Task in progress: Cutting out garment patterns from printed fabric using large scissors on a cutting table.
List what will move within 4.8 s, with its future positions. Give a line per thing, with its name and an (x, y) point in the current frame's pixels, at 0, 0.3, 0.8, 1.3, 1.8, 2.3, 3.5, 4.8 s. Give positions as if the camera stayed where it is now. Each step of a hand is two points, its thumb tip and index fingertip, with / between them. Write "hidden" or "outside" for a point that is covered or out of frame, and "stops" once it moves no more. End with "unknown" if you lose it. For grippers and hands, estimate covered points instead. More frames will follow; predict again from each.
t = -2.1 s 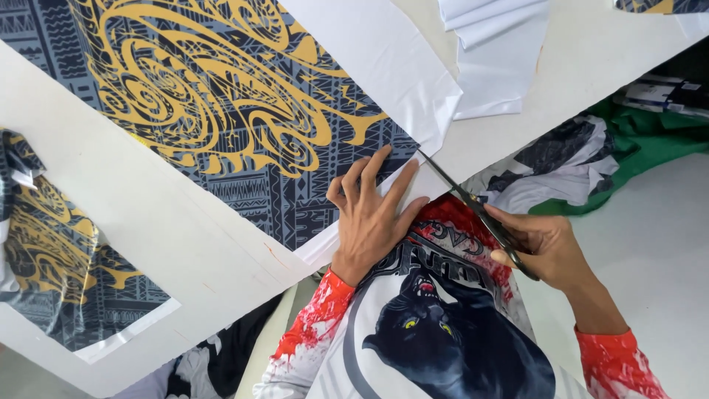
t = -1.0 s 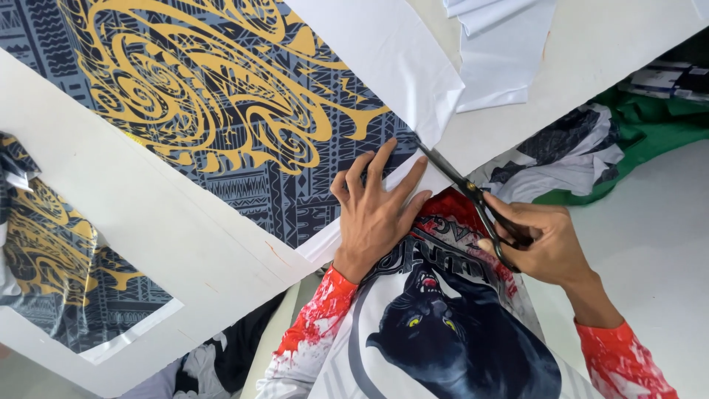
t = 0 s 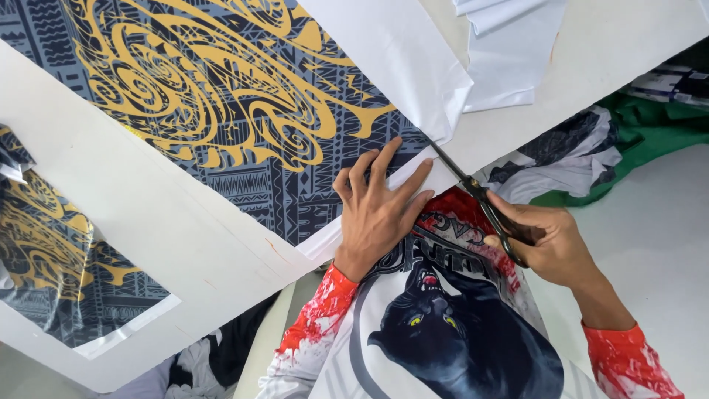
large black scissors: (473, 186) (466, 181) (455, 168) (441, 159) (462, 181) (456, 169) (421, 135) (412, 124)
left hand: (431, 186)/(427, 164) (431, 186)/(427, 164) (428, 186)/(426, 166) (429, 190)/(429, 163) (425, 192)/(419, 169) (448, 201)/(429, 155) (436, 192)/(431, 159) (431, 193)/(430, 155)
right hand: (488, 245)/(490, 192) (473, 238)/(482, 183) (462, 223)/(470, 173) (451, 208)/(452, 167) (480, 237)/(479, 183) (483, 224)/(471, 176) (438, 189)/(435, 139) (442, 188)/(429, 135)

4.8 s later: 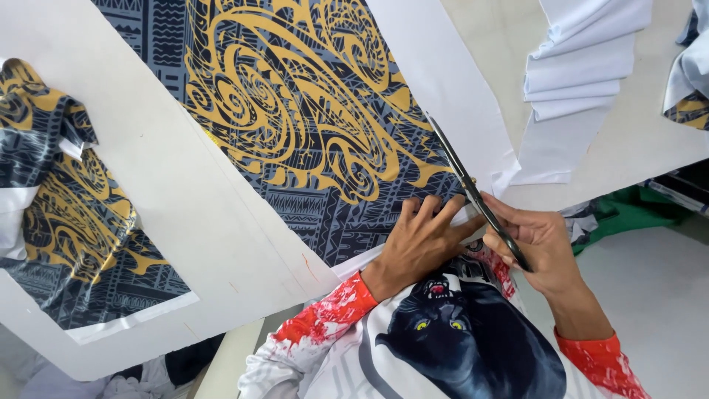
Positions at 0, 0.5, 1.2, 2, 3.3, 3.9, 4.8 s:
large black scissors: (469, 185) (458, 175) (444, 144) (431, 118) (398, 66) (389, 44) (365, 13)
left hand: (470, 246)/(480, 216) (465, 247)/(465, 228) (461, 247)/(474, 222) (459, 246)/(484, 214) (456, 247)/(478, 216) (455, 246)/(477, 217) (460, 234)/(479, 216)
right hand: (485, 246)/(482, 199) (469, 226)/(471, 186) (461, 196)/(458, 159) (447, 169)/(445, 133) (412, 118)/(411, 83) (404, 95)/(403, 62) (379, 51)/(380, 15)

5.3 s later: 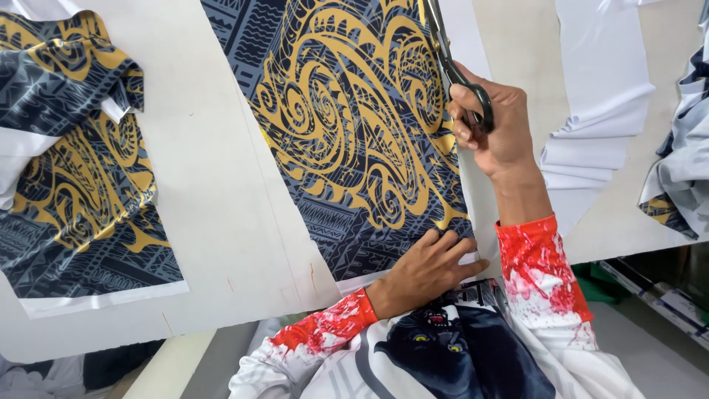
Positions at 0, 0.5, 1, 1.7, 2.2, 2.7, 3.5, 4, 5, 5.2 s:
large black scissors: (445, 55) (444, 39) (436, 23) outside outside outside outside outside outside (514, 77)
gold and navy printed fabric panel: (354, 133) (357, 131) (355, 134) (355, 135) (356, 131) (356, 128) (358, 129) (360, 128) (328, 88) (324, 71)
white fabric offcut strip: (468, 39) (468, 39) (468, 39) (468, 39) (468, 39) (468, 39) (468, 39) (468, 39) (468, 39) (586, 206)
left hand: (467, 274)/(488, 262) (470, 271)/(486, 263) (471, 272)/(487, 263) (470, 273)/(486, 264) (466, 273)/(485, 265) (463, 267)/(485, 266) (462, 272)/(484, 265) (459, 267)/(483, 265) (347, 201)/(297, 176) (265, 186)/(245, 182)
right hand: (453, 91)/(448, 62) (450, 72)/(442, 45) (440, 50)/(433, 27) (429, 13)/(439, 22) outside/(442, 4) outside outside outside (542, 25)/(527, 5) (541, 143)/(529, 107)

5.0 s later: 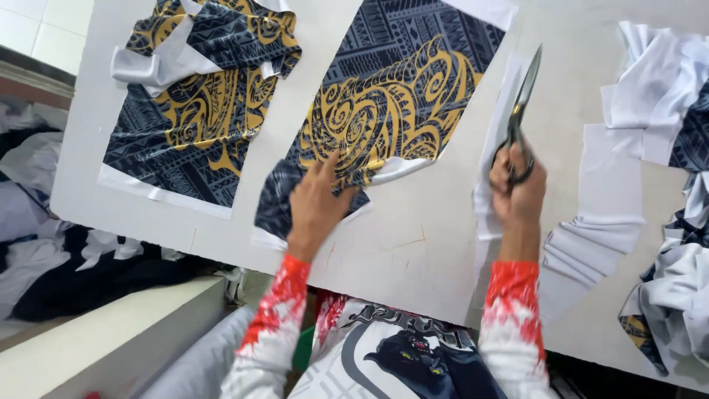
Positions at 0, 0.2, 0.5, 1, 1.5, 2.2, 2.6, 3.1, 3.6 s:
large black scissors: (515, 122) (491, 170) (458, 252) (437, 337) (485, 235) stops
gold and navy printed fabric panel: (382, 116) (386, 107) (344, 89) (355, 85) (353, 147) (492, 335) outside hidden hidden
folded gold and navy printed fabric: (194, 111) (194, 111) (201, 44) (238, 40) (315, 128) (382, 245) (673, 256) hidden hidden
white fabric offcut strip: (491, 166) (476, 208) (441, 263) (388, 387) hidden hidden hidden hidden hidden
left hand: (354, 189)/(335, 155) (313, 149)/(305, 138) (249, 87)/(207, 4) (272, 41)/(245, 40) (323, 133)/(320, 106) (476, 369)/(484, 316) outside unknown
right hand: (511, 140)/(509, 129) (487, 206)/(489, 184) (445, 295)/(451, 261) (402, 356)/(434, 346) (450, 268)/(482, 259) (451, 390)/(489, 322) (591, 376)/(636, 347) (705, 341)/outside (691, 291)/outside

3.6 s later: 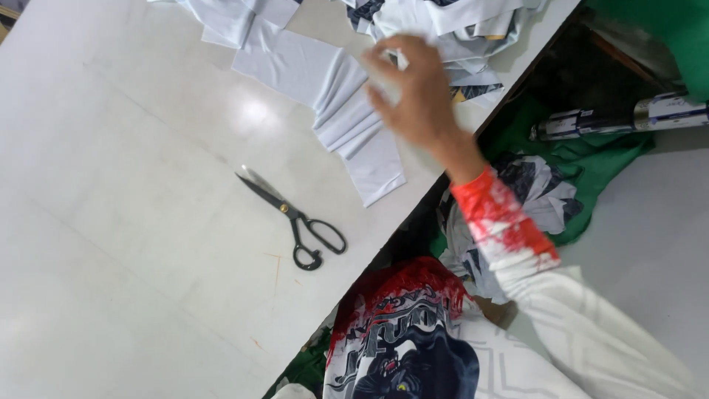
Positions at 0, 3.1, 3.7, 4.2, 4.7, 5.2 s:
large navy geometric print fabric: hidden (597, 285) (391, 243) (401, 174) (338, 271) (275, 243)
right hand: (366, 86)/(365, 60) (666, 269)/(616, 256) (400, 264)/(411, 255) (423, 72)/(405, 77) (431, 64)/(416, 68) unknown

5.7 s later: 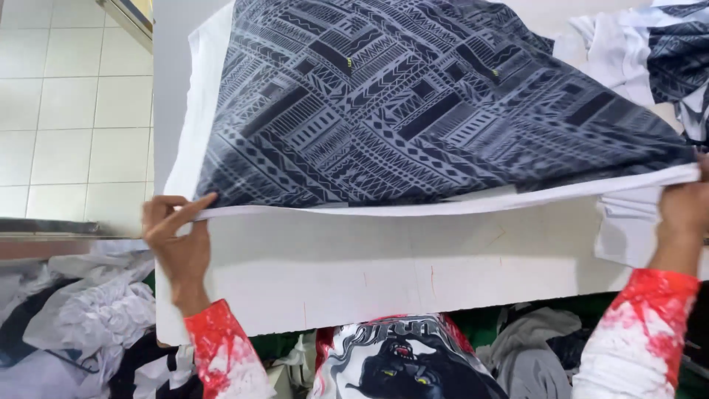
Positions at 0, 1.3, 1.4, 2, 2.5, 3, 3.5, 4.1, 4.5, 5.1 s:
large black scissors: hidden (592, 184) (590, 196) (588, 218) (591, 234) (577, 192) (590, 179) (390, 265) (225, 349) (198, 305)
large navy geometric print fabric: (399, 111) (385, 128) (386, 132) stops
left hand: (198, 210)/(205, 194) (225, 266)/(243, 258) (219, 278)/(237, 263) (282, 223)/(298, 209) (446, 210)/(460, 213) (486, 229)/(493, 219) (525, 273)/(536, 228) (194, 232)/(164, 182) (191, 262)/(166, 191) (189, 272)/(166, 194)

